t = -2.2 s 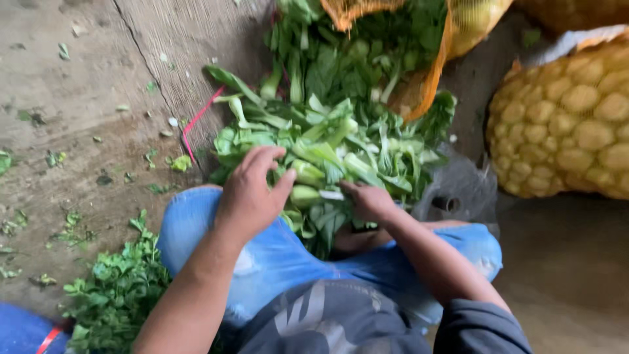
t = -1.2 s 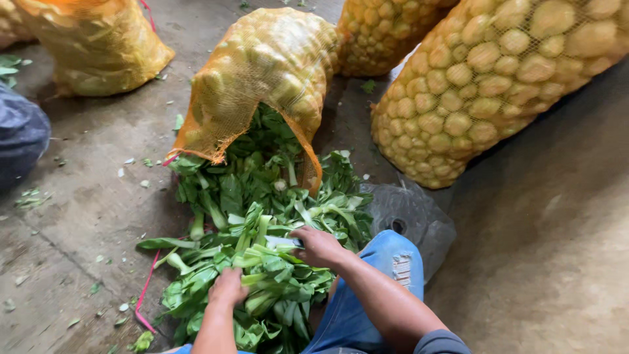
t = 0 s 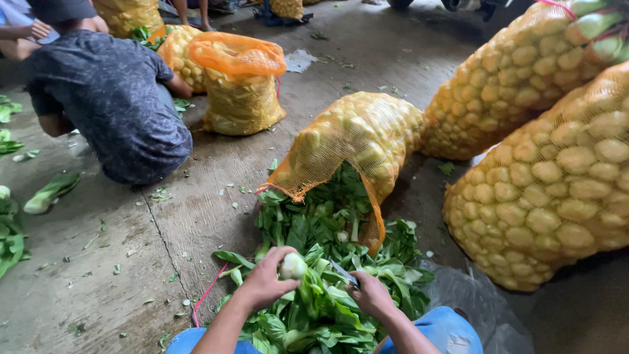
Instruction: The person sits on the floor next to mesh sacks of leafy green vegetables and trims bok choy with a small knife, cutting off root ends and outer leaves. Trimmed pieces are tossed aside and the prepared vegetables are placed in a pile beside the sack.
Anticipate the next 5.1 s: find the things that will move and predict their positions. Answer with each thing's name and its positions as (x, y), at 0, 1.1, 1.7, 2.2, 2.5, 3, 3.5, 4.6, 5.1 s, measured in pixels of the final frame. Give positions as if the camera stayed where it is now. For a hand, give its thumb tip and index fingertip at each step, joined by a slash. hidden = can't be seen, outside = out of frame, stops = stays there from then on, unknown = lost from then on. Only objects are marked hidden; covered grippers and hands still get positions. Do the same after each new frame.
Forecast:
small knife: (346, 275) (348, 278) (286, 278) (287, 278) (301, 275) (342, 276) (327, 266) hidden (341, 261)
bok choy head: (298, 273) (254, 257) (269, 264) (274, 270) (279, 273) (287, 276) (308, 273) (293, 263) (303, 267)
left hand: (298, 283)/(293, 252) (269, 253)/(252, 239) (286, 272)/(262, 249) (287, 280)/(267, 253) (293, 280)/(274, 255) (306, 282)/(285, 255) (312, 287)/(298, 255) (299, 273)/(285, 244) (305, 282)/(295, 253)
right hand: (344, 286)/(348, 274) (344, 278)/(348, 277) (298, 282)/(290, 261) (296, 279)/(290, 259) (304, 278)/(298, 261) (338, 285)/(336, 283) (313, 277)/(317, 262) (367, 260)/(366, 254) (359, 267)/(355, 251)

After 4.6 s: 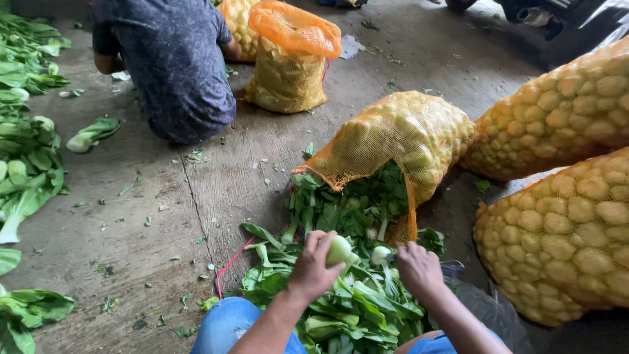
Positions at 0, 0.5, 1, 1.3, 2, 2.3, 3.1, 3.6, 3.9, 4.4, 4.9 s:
small knife: hidden (393, 263) (401, 261) (408, 259) (354, 294) (336, 306) (349, 302) (358, 299) (317, 326) hidden hidden
bok choy head: (339, 254) (344, 259) (359, 263) (346, 254) outside outside (134, 316) hidden hidden hidden hidden
bok choy head: hidden hidden hidden hidden hidden hidden hidden hidden hidden (336, 297) (334, 279)
left hand: (344, 265)/(334, 233) (344, 274)/(339, 244) (357, 276)/(359, 245) (349, 266)/(342, 237) outside outside (103, 292)/(116, 282) (226, 225)/(225, 212) (268, 250)/(266, 241) (299, 275)/(293, 264) (348, 294)/(329, 259)
right hand: (406, 265)/(405, 258) (412, 272)/(409, 256) (393, 279)/(389, 267) (424, 272)/(428, 260) (340, 293)/(341, 278) (336, 314)/(335, 299) (320, 327)/(318, 306) (356, 312)/(356, 303) (328, 333)/(338, 326) (350, 312)/(345, 295) (359, 304)/(363, 280)

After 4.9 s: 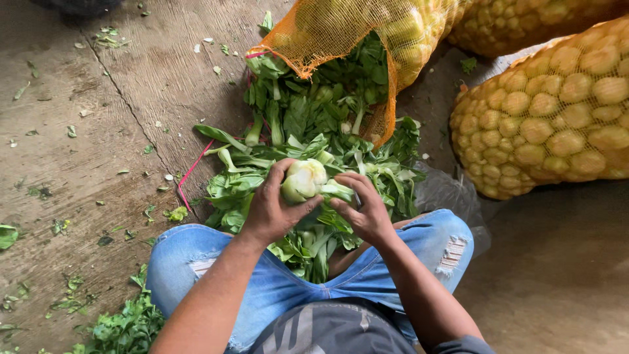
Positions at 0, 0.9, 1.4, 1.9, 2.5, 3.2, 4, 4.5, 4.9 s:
small knife: hidden (339, 197) (355, 207) (352, 189) (365, 186) (348, 201) (351, 182) (353, 169) (360, 187)
bok choy head: (305, 183) (319, 197) (311, 194) (316, 190) (336, 188) (318, 177) (326, 206) (313, 211) (315, 202)
left hand: (320, 199)/(297, 162) (325, 212)/(309, 177) (325, 210)/(309, 175) (327, 205)/(307, 167) (305, 172)/(293, 154) (324, 189)/(309, 170) (323, 197)/(317, 171) (318, 189)/(321, 170) (315, 187)/(317, 164)
right hand: (333, 205)/(337, 180) (338, 201)/(336, 183) (348, 208)/(340, 200) (348, 188)/(345, 174) (342, 207)/(338, 183) (325, 216)/(342, 177) (334, 201)/(335, 167) (358, 174)/(353, 160) (362, 192)/(358, 174)

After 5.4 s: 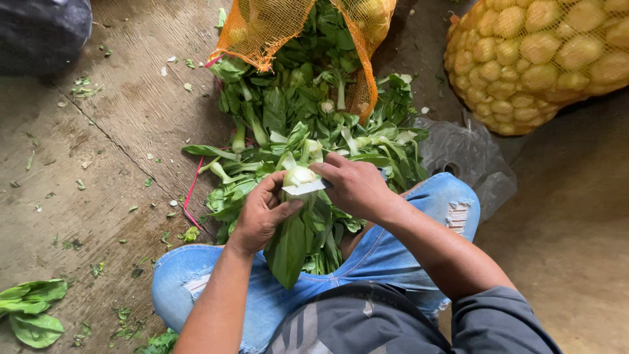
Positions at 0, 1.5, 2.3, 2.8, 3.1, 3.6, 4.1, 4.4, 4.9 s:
small knife: (309, 187) (344, 160) (331, 158) (311, 161) (331, 145) (315, 179) (342, 161) (323, 174) (319, 174)
bok choy head: (297, 202) (306, 190) (296, 193) (294, 201) (284, 197) (296, 195) (296, 194) (292, 176) (291, 178)
left hand: (298, 204)/(296, 173) (301, 183)/(311, 166) (291, 185)/(306, 172) (296, 181)/(286, 166) (279, 177)/(294, 167) (286, 187)/(307, 174) (294, 197)/(305, 176) (305, 187)/(285, 161) (305, 191)/(285, 167)
right hand: (324, 189)/(313, 170) (320, 186)/(315, 152) (329, 171)/(316, 154) (311, 180)/(300, 155) (332, 163)/(326, 144) (325, 185)/(309, 166) (339, 167)/(331, 159) (330, 179)/(317, 160) (326, 176)/(316, 162)

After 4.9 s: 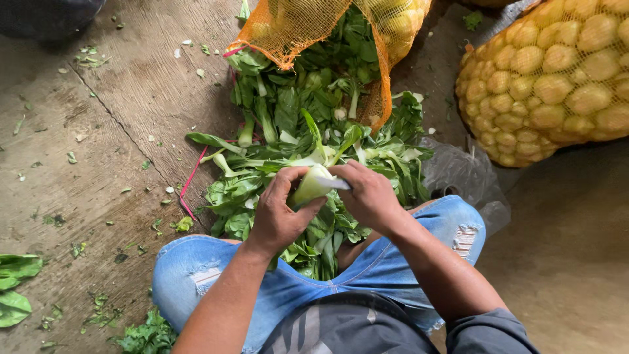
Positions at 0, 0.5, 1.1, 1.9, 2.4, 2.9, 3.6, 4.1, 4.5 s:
small knife: (335, 183) (353, 171) (308, 138) (273, 111) (257, 126) (253, 116) (323, 135) (309, 146) (339, 122)
bok choy head: (312, 185) (315, 184) (97, 199) hidden hidden hidden hidden hidden hidden
bok choy head: hidden hidden hidden (245, 81) (245, 81) (240, 74) (254, 67) (285, 66) (287, 63)
left hand: (324, 199)/(308, 172) (319, 199)/(306, 175) (54, 194)/(53, 190) (1, 5)/outside (231, 119)/(224, 107) (246, 108)/(242, 95) (299, 143)/(286, 123) (311, 154)/(299, 137) (312, 157)/(296, 137)
right hand: (342, 186)/(333, 171) (331, 186)/(326, 171) (335, 175)/(322, 156) (286, 115)/(284, 113) (268, 136)/(264, 129) (252, 128)/(243, 125) (310, 141)/(299, 116) (324, 143)/(312, 124) (340, 132)/(334, 121)

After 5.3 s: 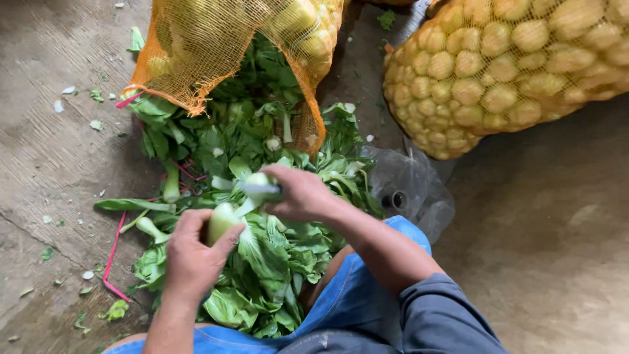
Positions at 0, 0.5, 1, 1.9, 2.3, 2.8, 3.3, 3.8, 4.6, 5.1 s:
small knife: (263, 189) (262, 180) (282, 136) (259, 122) (246, 115) (272, 192) (252, 213) (276, 190) (285, 194) hidden
bok choy head: (226, 226) (194, 235) hidden hidden hidden hidden hidden hidden hidden hidden
bok choy head: hidden hidden hidden hidden (222, 125) (221, 203) (235, 210) (234, 218) (245, 209) (188, 214)
left hand: (246, 231)/(228, 221) (257, 227)/(254, 208) outside (169, 192)/(156, 176) (200, 178)/(176, 155) (235, 220)/(217, 185) (250, 228)/(233, 195) (246, 237)/(228, 204) (268, 225)/(224, 199) (181, 196)/(187, 179)
right hand: (267, 211)/(261, 176) (248, 196)/(240, 185) (274, 141)/(275, 138) (219, 103)/(233, 97) (225, 139)/(231, 102) (268, 204)/(249, 180) (266, 215)/(253, 193) (282, 198)/(275, 190) (268, 220)/(255, 185) (286, 234)/(264, 214)

